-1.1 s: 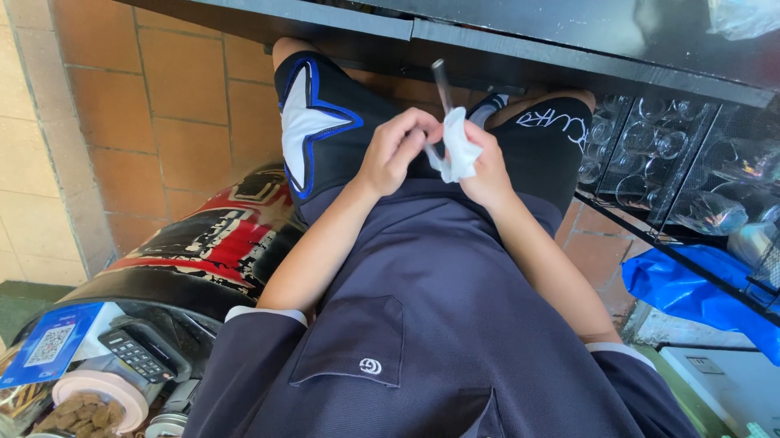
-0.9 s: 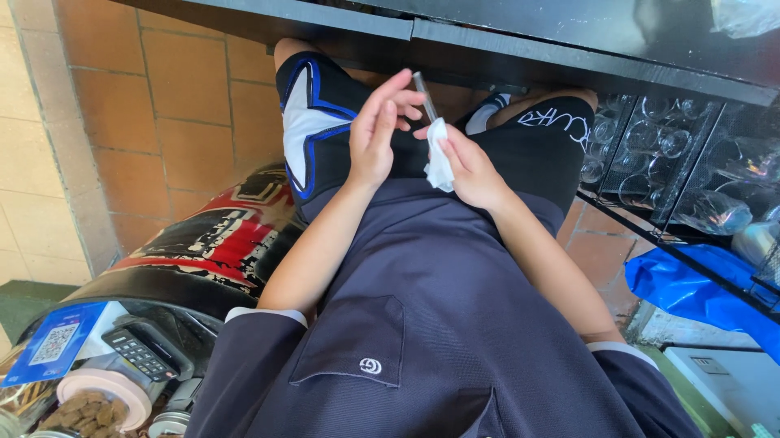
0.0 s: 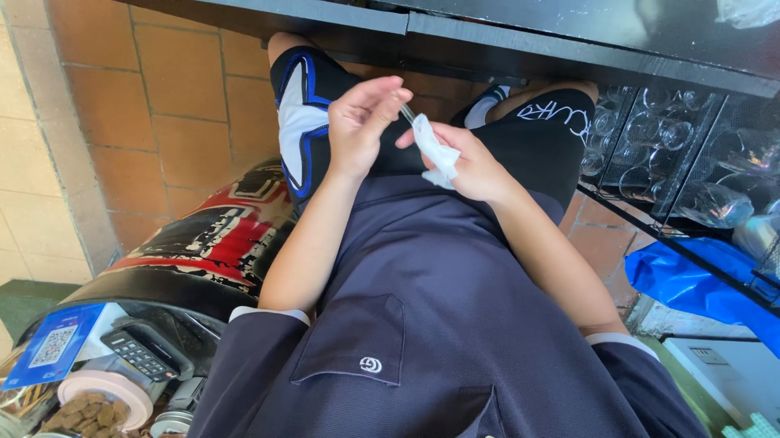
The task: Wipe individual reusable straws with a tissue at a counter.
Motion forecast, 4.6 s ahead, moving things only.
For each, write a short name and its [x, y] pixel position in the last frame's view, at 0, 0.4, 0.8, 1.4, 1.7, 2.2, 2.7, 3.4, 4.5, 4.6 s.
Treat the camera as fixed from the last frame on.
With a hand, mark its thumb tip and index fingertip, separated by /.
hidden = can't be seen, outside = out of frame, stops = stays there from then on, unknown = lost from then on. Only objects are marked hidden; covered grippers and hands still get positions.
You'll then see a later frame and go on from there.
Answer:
clear reusable straw: [418, 125] [430, 138] [411, 120] [440, 135] [388, 98] [478, 62] [493, 87] [494, 106] stops
white tissue: [436, 155] [451, 168] [431, 153] [447, 161] [463, 166] [508, 95] [474, 105] [506, 89] [485, 116] [482, 124]
left hand: [396, 101]/[399, 84] [407, 118]/[409, 103] [387, 93]/[381, 81] [425, 116]/[427, 106] [329, 72]/[325, 61] [399, 106]/[398, 113] [454, 146]/[455, 136] [456, 150]/[462, 139] [454, 154]/[462, 143] [452, 156]/[456, 145]
right hand: [417, 149]/[403, 145] [433, 161]/[410, 162] [425, 143]/[411, 141] [428, 157]/[418, 149] [446, 165]/[437, 166] [539, 97]/[528, 62] [483, 105]/[458, 94] [505, 84]/[481, 83] [490, 115]/[469, 111] [490, 123]/[469, 117]

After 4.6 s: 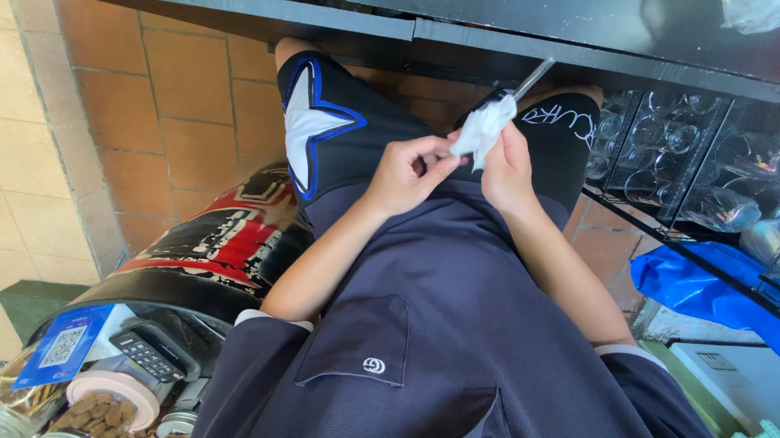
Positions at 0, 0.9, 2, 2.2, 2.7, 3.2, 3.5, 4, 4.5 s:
clear reusable straw: [500, 108] [416, 133] [427, 140] [394, 121] [411, 137] [428, 153] [419, 144] [404, 129] hidden
white tissue: [483, 129] [430, 183] [425, 158] [430, 171] [433, 163] [443, 183] [440, 167] [443, 175] [435, 158]
left hand: [453, 160]/[457, 149] [399, 88]/[394, 73] [412, 115]/[412, 102] [352, 78]/[353, 65] [425, 136]/[428, 122] [406, 114]/[409, 101] [430, 133]/[433, 123] [363, 89]/[368, 77] [423, 124]/[424, 113]
right hand: [490, 127]/[470, 121] [438, 173]/[420, 178] [433, 151]/[417, 150] [437, 164]/[419, 168] [438, 157]/[418, 153] [440, 180]/[426, 190] [443, 157]/[426, 166] [447, 169]/[429, 179] [442, 152]/[422, 156]

